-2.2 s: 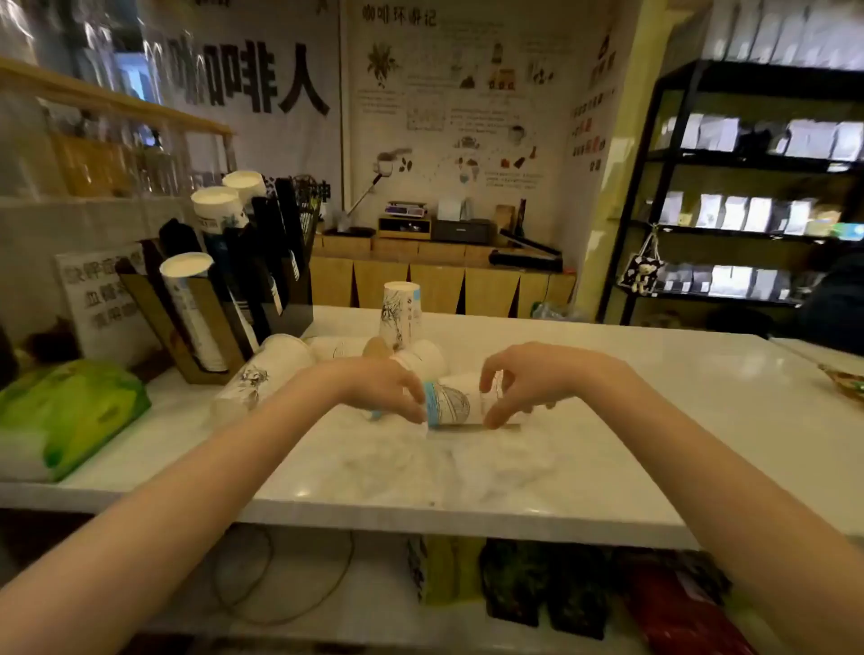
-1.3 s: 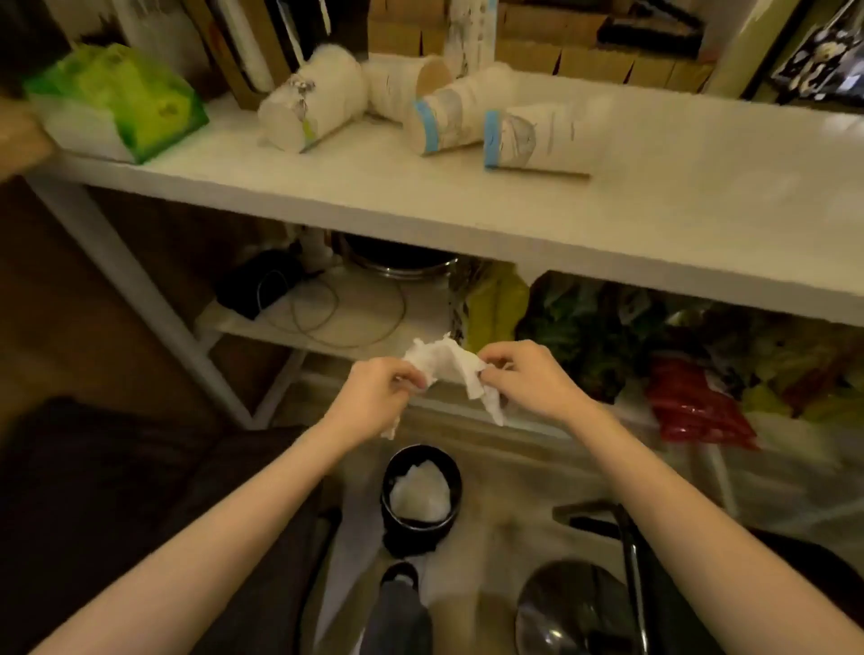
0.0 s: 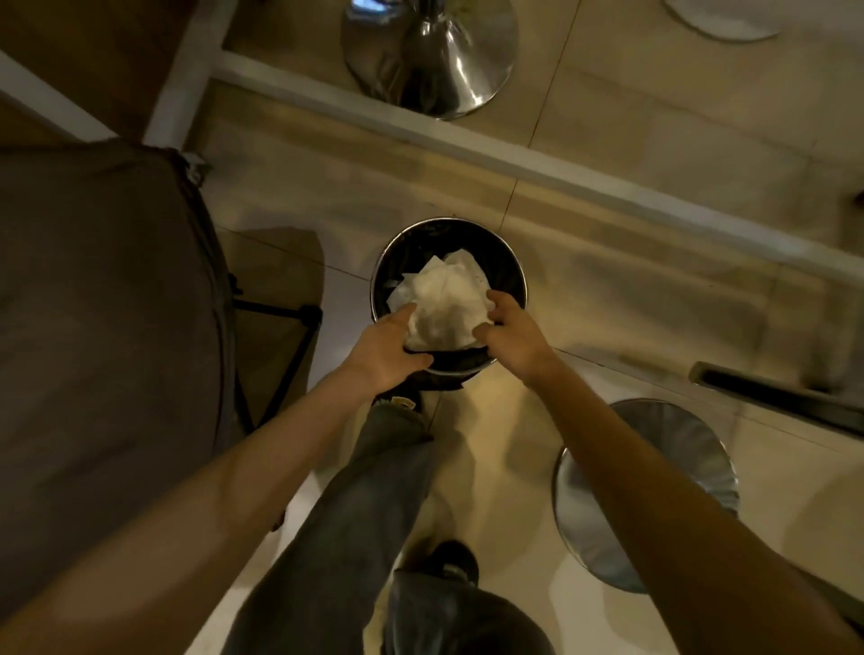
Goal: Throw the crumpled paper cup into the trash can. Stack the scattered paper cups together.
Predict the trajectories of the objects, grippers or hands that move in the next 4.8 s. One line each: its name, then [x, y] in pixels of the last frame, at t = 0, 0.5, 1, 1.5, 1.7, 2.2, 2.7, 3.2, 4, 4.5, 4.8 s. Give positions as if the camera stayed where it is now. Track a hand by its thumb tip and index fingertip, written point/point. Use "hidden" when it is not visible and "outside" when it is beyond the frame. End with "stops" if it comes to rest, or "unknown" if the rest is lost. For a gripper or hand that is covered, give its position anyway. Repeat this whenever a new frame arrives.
crumpled white paper tissue: [447, 308] [444, 358] [444, 358] hidden hidden hidden hidden hidden hidden hidden hidden
left hand: [433, 358]/[420, 303] [506, 262]/[455, 135] unknown

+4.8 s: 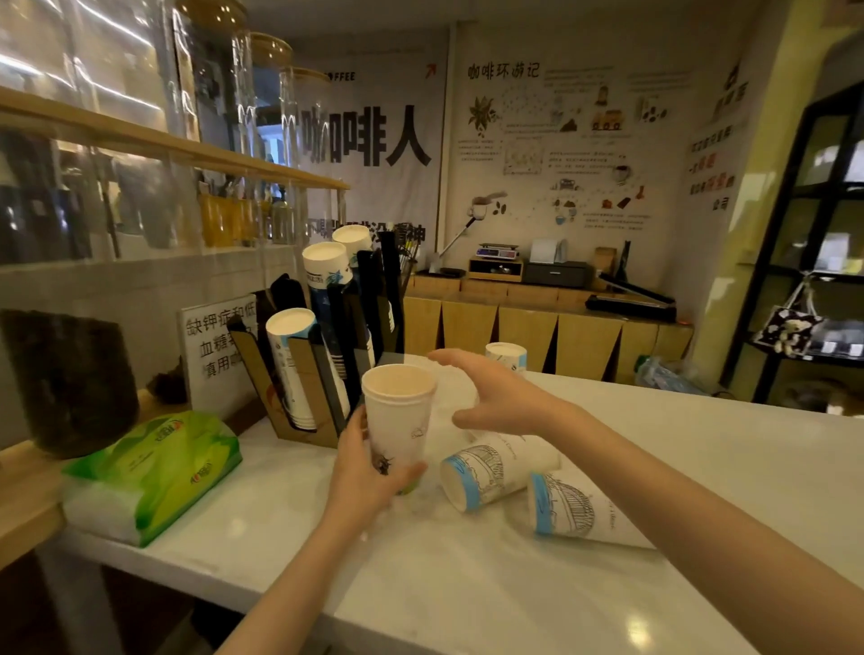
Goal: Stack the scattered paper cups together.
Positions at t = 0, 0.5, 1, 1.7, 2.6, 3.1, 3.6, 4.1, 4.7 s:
white paper cup with green and blue band: [398, 423] [411, 439] [411, 439] [411, 439] [411, 439] [401, 445] [410, 424] [475, 309] [517, 303]
white paper cup with blue band: [497, 469] [497, 469] [520, 454] [494, 320] [400, 389] hidden hidden hidden hidden
white paper cup with blue band: [594, 508] [594, 508] [603, 497] [605, 353] [429, 309] [396, 372] hidden hidden hidden
left hand: [424, 463]/[368, 401] [547, 464]/[537, 397] [530, 487]/[514, 414] [520, 354]/[456, 263] [429, 389]/[361, 332] [422, 398]/[365, 339] [433, 457]/[377, 384] [454, 314]/[409, 244] [511, 290]/[480, 239]
right hand: [448, 416]/[427, 352] [592, 477]/[589, 437] [641, 511]/[625, 458] [641, 304]/[622, 302] [423, 275]/[461, 245] [382, 384]/[401, 343] [403, 383]/[419, 344] [517, 299]/[516, 279] [508, 370]/[515, 337]

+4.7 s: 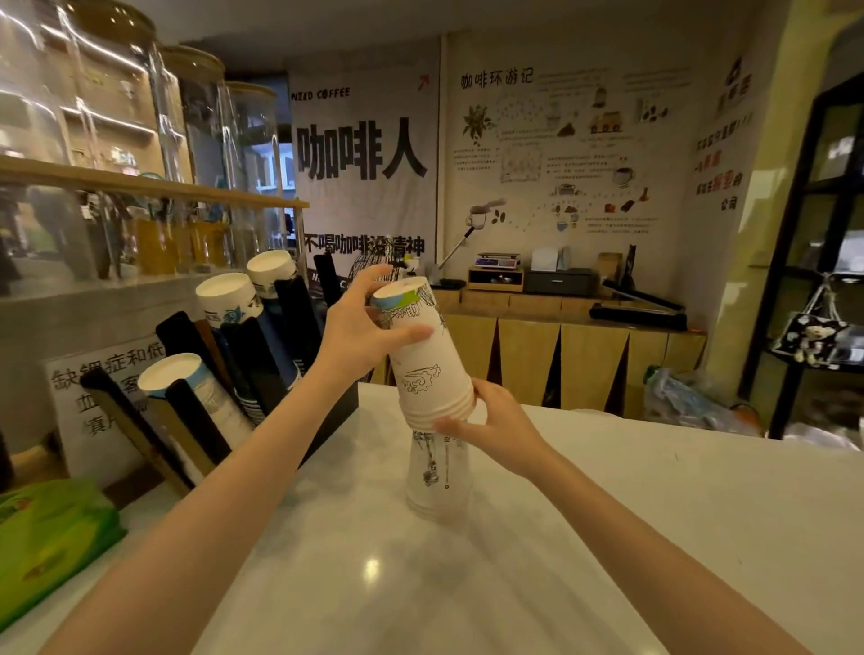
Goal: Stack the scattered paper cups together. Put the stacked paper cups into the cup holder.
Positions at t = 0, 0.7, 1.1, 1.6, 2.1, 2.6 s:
white paper cup with green and blue band: [423, 346] [443, 418] [442, 421] [406, 358] [222, 233] [56, 274]
white paper cup with tree drawing and blue patch: [439, 469] [439, 469] [443, 498] hidden hidden hidden
left hand: [428, 326]/[394, 265] [457, 406]/[429, 351] [456, 475]/[415, 416] [406, 416]/[371, 366] [233, 313]/[199, 245] [144, 358]/[118, 297]
right hand: [432, 421]/[451, 376] [437, 494]/[457, 460] [430, 516]/[449, 433] [377, 454]/[417, 382] [198, 343]/[258, 280] [130, 374]/[174, 285]

